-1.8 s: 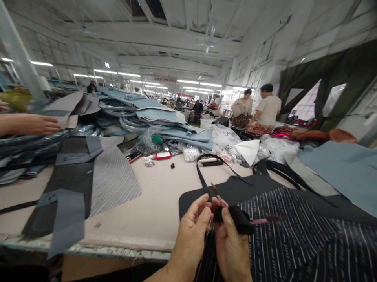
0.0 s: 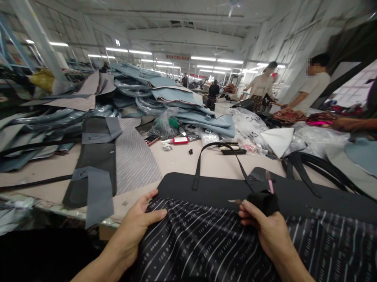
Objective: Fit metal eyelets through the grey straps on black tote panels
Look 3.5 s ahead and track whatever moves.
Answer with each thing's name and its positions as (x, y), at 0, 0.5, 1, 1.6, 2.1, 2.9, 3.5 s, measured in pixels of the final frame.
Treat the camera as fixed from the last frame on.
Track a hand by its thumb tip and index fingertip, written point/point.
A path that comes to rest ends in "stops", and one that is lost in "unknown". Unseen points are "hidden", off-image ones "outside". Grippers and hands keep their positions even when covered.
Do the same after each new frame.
pink-handled snips with black cloth: (263, 202) (260, 209) (263, 211) (243, 222) (250, 229) (251, 233) (243, 235)
black tote panel with striped lining: (221, 215) (222, 214) (231, 206) (213, 207) (211, 210) (205, 210) (203, 210)
left hand: (167, 207)/(158, 193) (181, 212)/(181, 208) (209, 195)/(209, 195) (190, 204)/(197, 207) (192, 215)/(197, 217) (191, 219)/(191, 212) (190, 225)/(191, 224)
right hand: (242, 200)/(243, 203) (239, 209)/(238, 211) (240, 211)/(238, 214) (223, 223)/(221, 224) (221, 238)/(224, 230) (234, 236)/(228, 230) (217, 230)/(221, 225)

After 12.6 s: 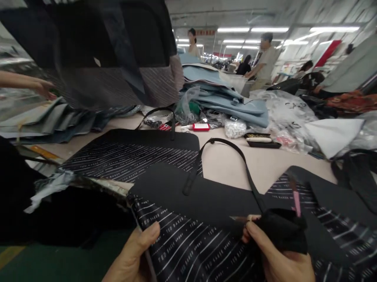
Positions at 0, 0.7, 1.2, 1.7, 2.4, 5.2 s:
pink-handled snips with black cloth: (282, 229) (289, 255) (286, 264) (282, 265) (293, 267) outside
black tote panel with striped lining: (215, 231) (221, 229) (221, 235) (222, 237) (220, 239) (127, 150)
left hand: (161, 218)/(163, 212) (195, 214)/(200, 211) (195, 217)/(199, 208) (194, 218)/(204, 211) (195, 217)/(204, 211) unknown
right hand: (249, 229)/(249, 224) (255, 258)/(255, 242) (248, 252)/(250, 247) (249, 249)/(248, 244) (256, 249)/(261, 248) (372, 123)/(367, 131)

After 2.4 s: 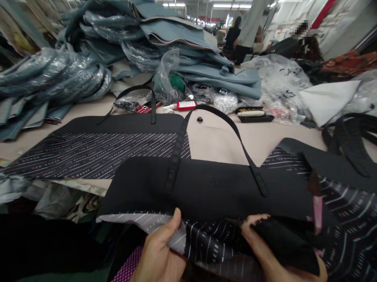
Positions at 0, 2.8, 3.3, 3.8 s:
pink-handled snips with black cloth: (286, 243) hidden (261, 169) (248, 202)
black tote panel with striped lining: (212, 220) (95, 141) stops
black tote panel with striped lining: (348, 196) hidden (194, 205) (201, 191)

